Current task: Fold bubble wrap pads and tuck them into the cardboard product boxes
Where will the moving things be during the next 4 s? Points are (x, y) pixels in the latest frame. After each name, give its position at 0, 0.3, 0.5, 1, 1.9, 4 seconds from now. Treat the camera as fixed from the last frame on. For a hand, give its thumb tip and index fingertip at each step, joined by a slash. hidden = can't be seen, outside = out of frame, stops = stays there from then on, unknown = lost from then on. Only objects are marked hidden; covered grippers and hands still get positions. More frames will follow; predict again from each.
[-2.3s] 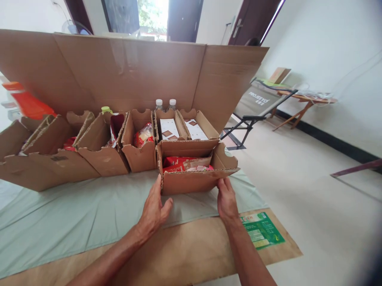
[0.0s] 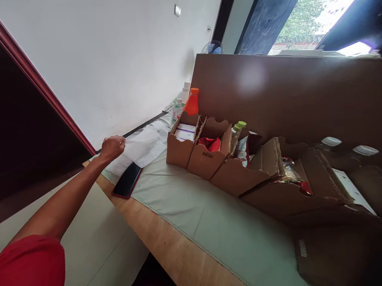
bubble wrap sheet: (140, 148) (155, 165) (197, 225) (255, 277) (224, 268) (224, 268)
pale green tablecloth: (209, 222) (209, 222) (209, 222) (209, 222) (235, 230) (212, 213)
left hand: (126, 142)/(127, 142) (173, 182)/(175, 183) (238, 260)/(242, 243) (240, 273)/(256, 279) (160, 230)/(171, 228) (96, 158)/(90, 157)

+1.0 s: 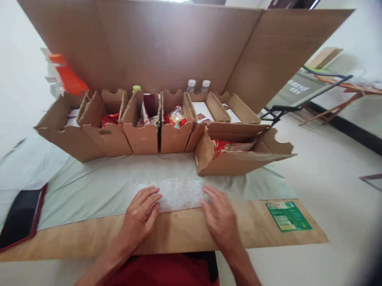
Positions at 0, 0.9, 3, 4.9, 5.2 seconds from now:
bubble wrap sheet: (172, 195) (164, 204) stops
pale green tablecloth: (161, 171) (164, 175) (157, 173) (151, 174) (151, 178)
left hand: (155, 202)/(164, 197) (96, 225)/(109, 214) outside outside outside
right hand: (201, 199)/(197, 188) (272, 209)/(260, 201) unknown

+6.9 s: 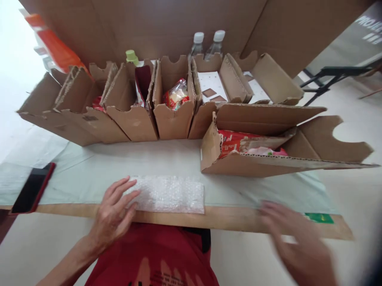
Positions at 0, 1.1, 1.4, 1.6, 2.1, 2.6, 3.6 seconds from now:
bubble wrap sheet: (167, 195) (162, 197) (165, 188) (166, 188) (162, 173) (161, 171) (163, 179)
left hand: (134, 201)/(145, 192) (120, 188)/(119, 192) (146, 154)/(149, 144) (132, 189)/(149, 180) (143, 194)/(147, 180) (144, 187)/(144, 175) (144, 190)/(149, 183)
right hand: (238, 220)/(232, 209) (186, 191)/(186, 195) (169, 212)/(179, 189) (165, 214)/(166, 201) (175, 210)/(173, 197) (164, 195)/(157, 190) (162, 187)/(157, 185)

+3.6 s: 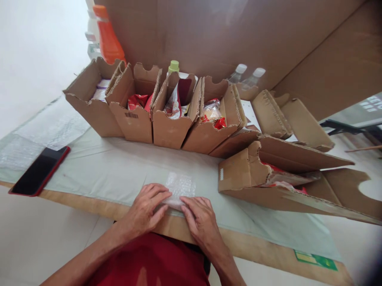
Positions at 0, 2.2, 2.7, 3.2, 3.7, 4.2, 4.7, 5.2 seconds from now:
cardboard box with red and pink snack packets: (289, 179) (311, 193) (283, 184) (201, 177) (240, 201) (329, 223) (375, 218) (365, 152)
bubble wrap sheet: (180, 192) hidden (255, 186) (179, 182) (207, 203) (300, 223) (339, 224) hidden
left hand: (165, 201)/(172, 195) (256, 197)/(288, 202) unknown

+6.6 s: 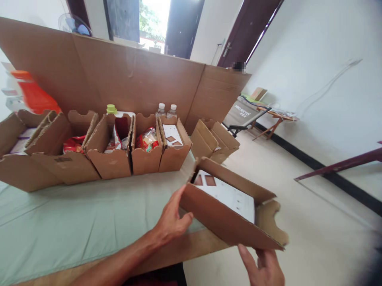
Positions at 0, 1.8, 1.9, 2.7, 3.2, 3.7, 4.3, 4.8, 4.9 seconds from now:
cardboard box with white carton: (230, 205) (158, 170) stops
bubble wrap sheet: hidden outside outside (151, 249) (137, 248) (134, 239) (133, 225) stops
left hand: (188, 214)/(184, 186) outside (22, 240)/(33, 239) outside (105, 254)/(105, 262) (110, 229)/(110, 221) (89, 234)/(104, 226) (111, 228)/(125, 219) (113, 229)/(126, 219)

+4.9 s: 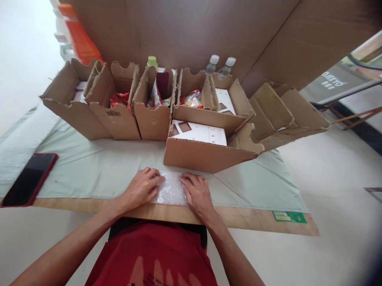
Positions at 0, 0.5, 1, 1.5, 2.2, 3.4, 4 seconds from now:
bubble wrap sheet: (170, 188) (165, 193) (132, 188) (134, 182) (137, 181) (150, 204) (169, 206)
left hand: (155, 186)/(165, 181) (143, 182)/(144, 183) (118, 197)/(114, 185) (111, 211)/(123, 195) (123, 198)/(129, 180) (146, 199)/(156, 172) (159, 216)/(173, 204)
right hand: (185, 184)/(177, 179) (190, 180)/(188, 182) (135, 236)/(123, 208) (140, 199)/(130, 197) (143, 192)/(134, 190) (156, 204)/(152, 188) (180, 217)/(170, 187)

